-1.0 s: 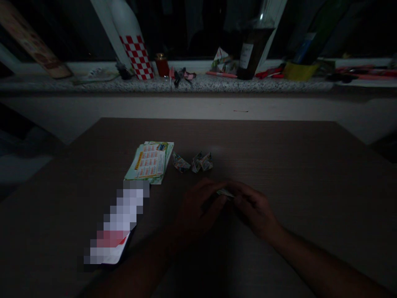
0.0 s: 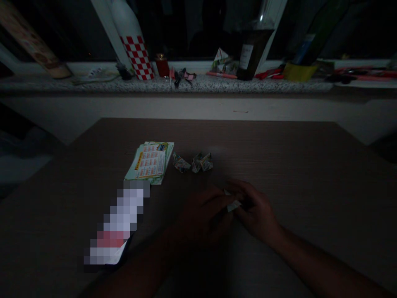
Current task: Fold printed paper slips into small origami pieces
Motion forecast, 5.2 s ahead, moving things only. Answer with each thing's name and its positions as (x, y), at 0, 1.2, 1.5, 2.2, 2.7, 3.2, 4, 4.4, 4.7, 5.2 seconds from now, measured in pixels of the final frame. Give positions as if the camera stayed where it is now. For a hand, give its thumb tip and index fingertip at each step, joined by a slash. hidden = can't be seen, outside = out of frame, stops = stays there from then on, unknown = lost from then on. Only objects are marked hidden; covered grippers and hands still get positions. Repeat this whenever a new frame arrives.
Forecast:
small folded printed paper slip: (233, 203) (236, 201) (225, 185) (231, 196) (229, 197) (231, 199) (230, 219) (227, 208) (227, 203) (226, 207)
left hand: (230, 217)/(240, 201) (232, 202)/(225, 201) (221, 186)/(216, 190) (225, 199)/(228, 200) (224, 198)/(224, 201) (226, 197)/(223, 202) (232, 210)/(231, 212) (225, 198)/(221, 205) (221, 196)/(219, 203) (221, 199)/(216, 207)
right hand: (231, 203)/(227, 183) (229, 204)/(233, 180) (235, 199)/(232, 192) (240, 198)/(237, 202) (237, 198)/(237, 201) (239, 200)/(242, 206) (239, 217)/(244, 224) (236, 205)/(238, 208) (232, 201)/(234, 192) (232, 200)/(232, 193)

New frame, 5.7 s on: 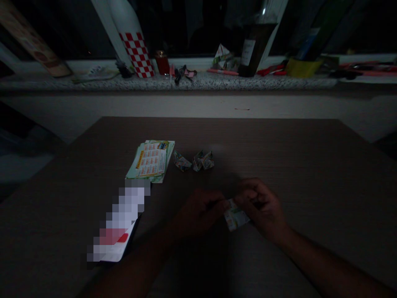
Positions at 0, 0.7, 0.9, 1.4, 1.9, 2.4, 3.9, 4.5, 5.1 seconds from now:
small folded printed paper slip: (236, 215) (229, 198) (229, 199) (229, 191) (226, 198) (226, 201) (232, 193) stops
left hand: (229, 202)/(221, 217) (221, 192)/(219, 204) (221, 192)/(217, 206) (224, 198)/(219, 214) (227, 200)/(223, 215) (224, 194)/(224, 202) (227, 202)/(226, 190) (222, 195)/(221, 189) (225, 203)/(224, 191)
right hand: (236, 197)/(236, 191) (234, 192)/(232, 193) (235, 193)/(234, 193) (230, 200)/(229, 195) (230, 205)/(232, 205) (230, 201)/(229, 203) (239, 190)/(238, 191) (239, 200)/(234, 188) (242, 197)/(236, 189)

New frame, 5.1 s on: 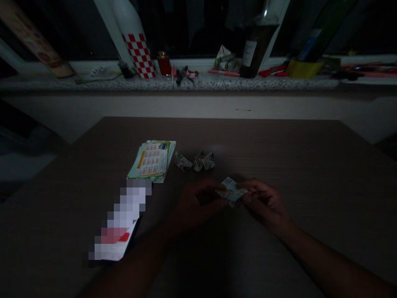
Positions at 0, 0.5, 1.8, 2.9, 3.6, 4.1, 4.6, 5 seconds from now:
small folded printed paper slip: (231, 191) (231, 193) (228, 202) (238, 207) (238, 194) (236, 189) (227, 185) (228, 188)
left hand: (227, 203)/(225, 192) (224, 198)/(226, 195) (228, 193)/(227, 198) (229, 199)/(226, 208) (227, 194)/(226, 203) (223, 190)/(223, 199) (223, 191)/(220, 180) (220, 190)/(222, 187)
right hand: (243, 197)/(237, 189) (242, 197)/(239, 196) (233, 197)/(242, 202) (241, 192)/(239, 202) (232, 202)/(238, 215) (231, 204)/(234, 211) (238, 195)/(237, 196) (238, 195)/(236, 189)

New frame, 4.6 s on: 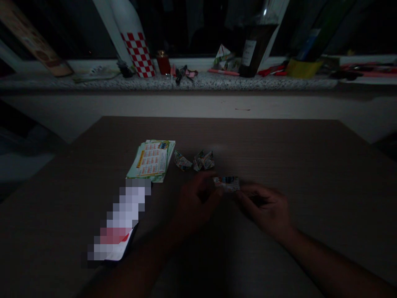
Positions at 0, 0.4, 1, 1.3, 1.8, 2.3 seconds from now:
small folded printed paper slip: (227, 185) (228, 187) (231, 186) (231, 189) (231, 195) (232, 201)
left hand: (223, 190)/(220, 179) (220, 190)/(222, 186) (224, 195)/(227, 195) (224, 194)/(223, 197) (225, 197)/(225, 193) (221, 200)/(234, 195)
right hand: (237, 194)/(237, 195) (238, 194)/(236, 189) (242, 195)/(241, 196) (239, 192)/(242, 197) (237, 194)/(244, 201) (239, 193)/(241, 200)

